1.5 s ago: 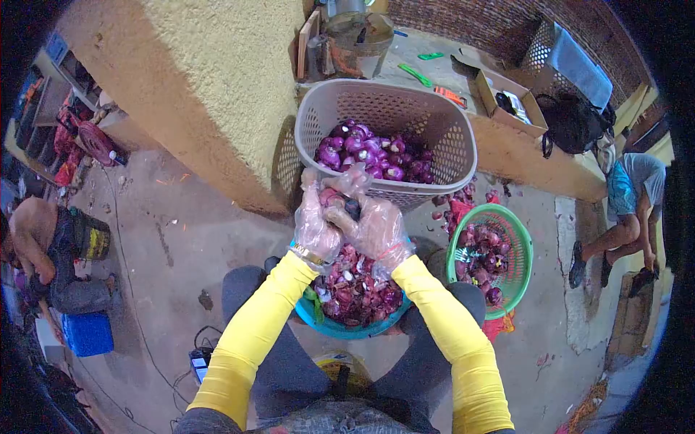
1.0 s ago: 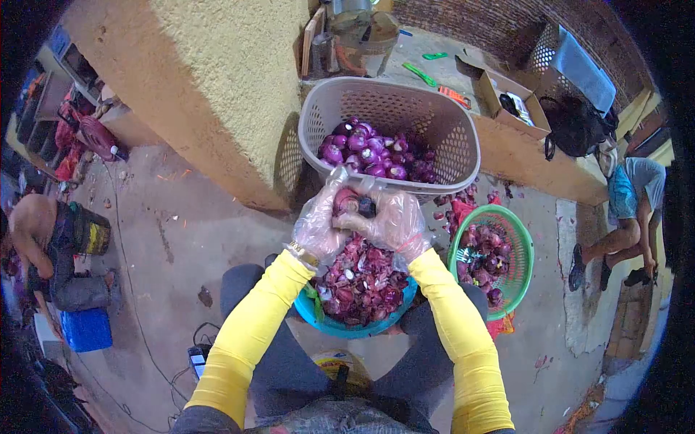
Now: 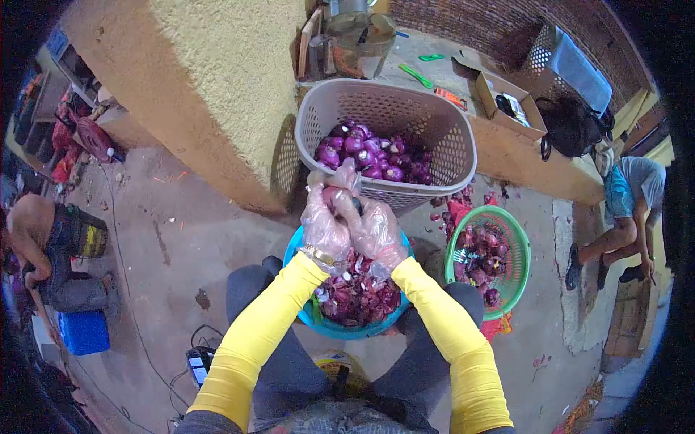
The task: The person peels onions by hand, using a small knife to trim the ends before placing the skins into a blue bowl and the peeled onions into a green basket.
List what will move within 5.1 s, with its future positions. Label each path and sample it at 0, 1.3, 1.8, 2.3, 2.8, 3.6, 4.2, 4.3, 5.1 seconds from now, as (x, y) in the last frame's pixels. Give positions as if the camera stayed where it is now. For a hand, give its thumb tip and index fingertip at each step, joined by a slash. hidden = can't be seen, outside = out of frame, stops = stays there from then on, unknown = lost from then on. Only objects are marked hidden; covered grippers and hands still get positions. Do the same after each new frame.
red onion: (335, 200) (325, 195) (340, 198) (345, 199) (348, 210) (337, 212) (325, 204) (326, 203) (349, 208)
small black-handled knife: (356, 205) (376, 223) (365, 202) (366, 209) (370, 212) (355, 263) (358, 254) (357, 249) (368, 215)
left hand: (323, 180)/(347, 167) (311, 176)/(335, 172) (321, 180)/(344, 179) (326, 177)/(351, 178) (341, 189)/(363, 190) (330, 190)/(349, 188) (308, 180)/(329, 178) (309, 180)/(330, 178) (340, 191)/(356, 179)
right hand: (333, 201)/(341, 203) (352, 242)/(376, 224) (340, 217)/(351, 183) (340, 216)/(350, 183) (348, 219)/(362, 207) (343, 279)/(361, 256) (342, 271)/(371, 253) (343, 274)/(372, 250) (345, 222)/(364, 214)

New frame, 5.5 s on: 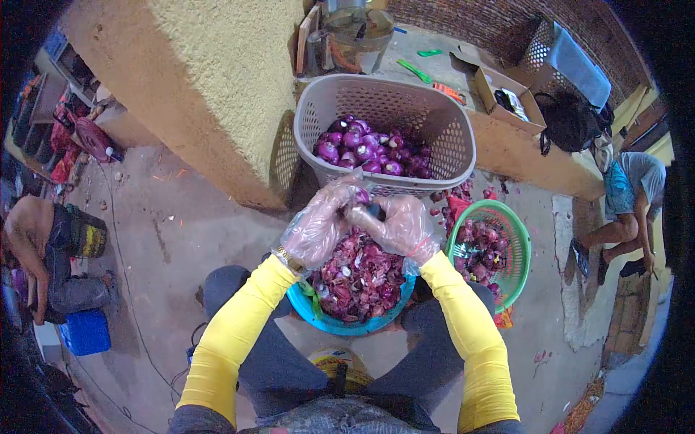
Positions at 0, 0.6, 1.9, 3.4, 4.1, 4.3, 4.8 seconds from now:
red onion: (356, 203) (339, 199) (350, 207) (347, 201) (348, 209) (349, 204) (333, 192)
small black-handled knife: (372, 209) (371, 202) (373, 211) (366, 205) (372, 207) (372, 218) (363, 243)
left hand: (344, 192)/(357, 178) (329, 183)/(345, 172) (340, 191)/(357, 184) (330, 186)/(347, 174) (344, 195)/(361, 184) (340, 192)/(359, 186) (318, 176)/(341, 169)
right hand: (349, 216)/(367, 213) (343, 219)/(368, 196) (349, 219)/(367, 214) (342, 213)/(361, 199) (354, 211)/(356, 201) (351, 222)/(366, 225) (342, 265)/(370, 245)

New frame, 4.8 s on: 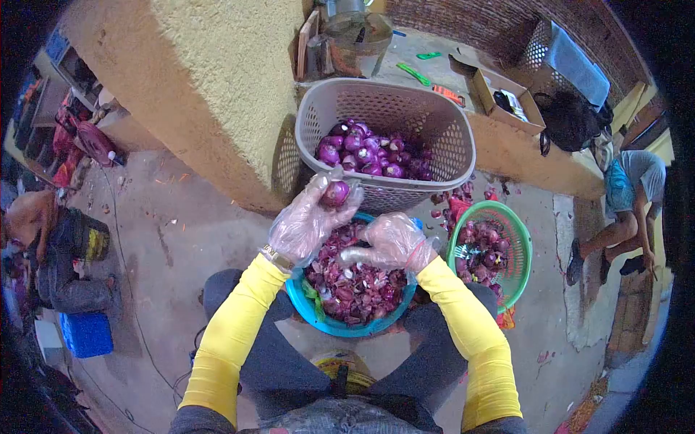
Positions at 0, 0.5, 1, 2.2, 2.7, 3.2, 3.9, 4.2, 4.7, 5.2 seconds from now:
red onion: (335, 194) (338, 202) (341, 203) (342, 207) (347, 209) (347, 212) (334, 210) (334, 209) (342, 209) (350, 209)
small black-handled knife: (364, 244) (373, 207) (369, 206) (368, 209) (368, 212) (367, 228) (364, 240) (366, 216) (363, 215) (370, 223)
left hand: (320, 179)/(342, 172) (329, 186)/(346, 178) (329, 185)/(346, 176) (329, 195)/(347, 184) (339, 201)/(348, 192) (334, 200)/(350, 190) (320, 186)/(340, 182) (323, 190)/(342, 185) (323, 188)/(344, 185) (341, 197)/(353, 184)
right hand: (344, 266)/(371, 246) (345, 220)/(367, 208) (343, 218)/(360, 198) (345, 217)/(361, 208) (344, 221)/(363, 212) (345, 236)/(362, 222) (345, 263)/(363, 239) (337, 233)/(357, 215) (340, 222)/(358, 215) (348, 229)/(366, 223)

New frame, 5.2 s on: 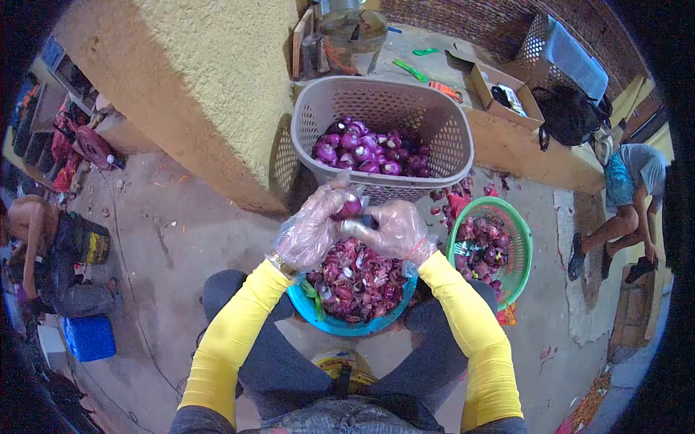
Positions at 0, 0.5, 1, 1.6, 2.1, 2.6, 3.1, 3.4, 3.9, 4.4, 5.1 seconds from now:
red onion: (346, 207) (335, 204) (340, 204) (345, 214) (333, 198) (333, 196) (348, 208) stops
small black-handled knife: (367, 221) (367, 206) (364, 211) (367, 229) (359, 250) (373, 216) (375, 208) stops
left hand: (336, 196)/(349, 182) (322, 186)/(339, 175) (324, 189)/(344, 175) (336, 197)/(354, 187) (322, 191)/(333, 178) (332, 187)/(338, 174) (337, 191)/(356, 194) (333, 186)/(362, 187) (345, 204)/(352, 186) (333, 190)/(357, 189) (337, 191)/(352, 190)
right hand: (344, 228)/(363, 221) (340, 218)/(370, 211) (342, 216)/(361, 210) (348, 240)/(359, 229) (348, 270)/(369, 246) (346, 242)/(372, 223) (347, 228)/(366, 199) (348, 222)/(368, 209) (348, 224)/(371, 202) (349, 221)/(375, 216) (345, 232)/(377, 210)

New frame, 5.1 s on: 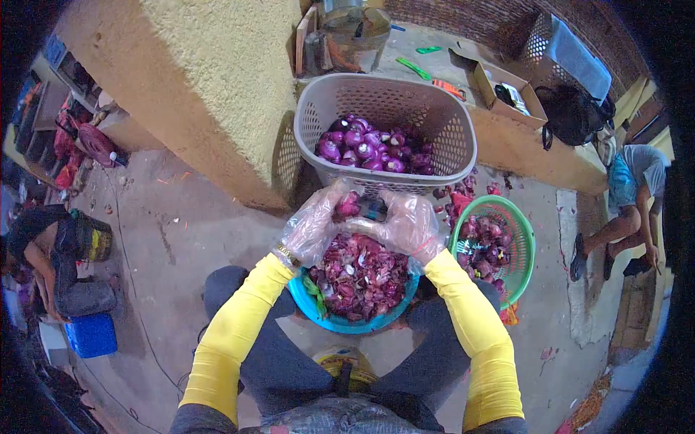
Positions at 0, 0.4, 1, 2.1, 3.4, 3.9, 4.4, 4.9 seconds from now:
red onion: (346, 206) (350, 210) (349, 202) (347, 186) (350, 205) (354, 204) (356, 202) (355, 197)
small black-handled knife: (374, 206) (375, 204) (375, 215) (384, 177) (380, 203) (383, 203) stops
left hand: (340, 188)/(355, 187) (348, 193)/(361, 193) (341, 188)/(358, 182) (348, 194)/(352, 163) (352, 221)/(358, 190) (351, 220)/(366, 192) (353, 217)/(365, 186) (350, 217)/(360, 177)
right hand: (348, 228)/(380, 207) (350, 224)/(377, 203) (351, 227)/(374, 213) (382, 192)/(383, 173) (361, 223)/(381, 199) (363, 226)/(392, 203) (365, 226)/(381, 188) (360, 220)/(377, 185)

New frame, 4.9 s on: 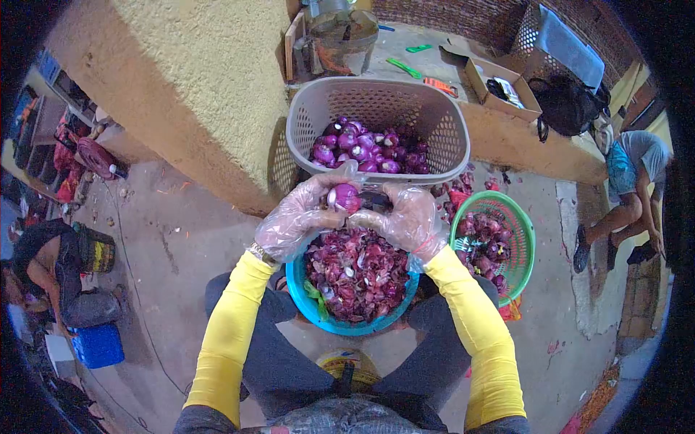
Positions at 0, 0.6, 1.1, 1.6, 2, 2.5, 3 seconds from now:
small black-handled knife: (374, 200) (376, 201) (374, 207) (373, 210) (374, 209) (375, 220) (376, 228)
left hand: (340, 219)/(349, 179) (345, 219)/(355, 178) (342, 220)/(350, 179) (343, 238)/(357, 195) (347, 232)/(354, 191) (344, 232)/(350, 191) (324, 186)/(342, 170)
right hand: (350, 222)/(367, 187) (351, 231)/(367, 186) (344, 234)/(365, 192) (351, 224)/(357, 206) (352, 215)/(358, 218) (355, 226)/(362, 231) (355, 237)/(365, 238)

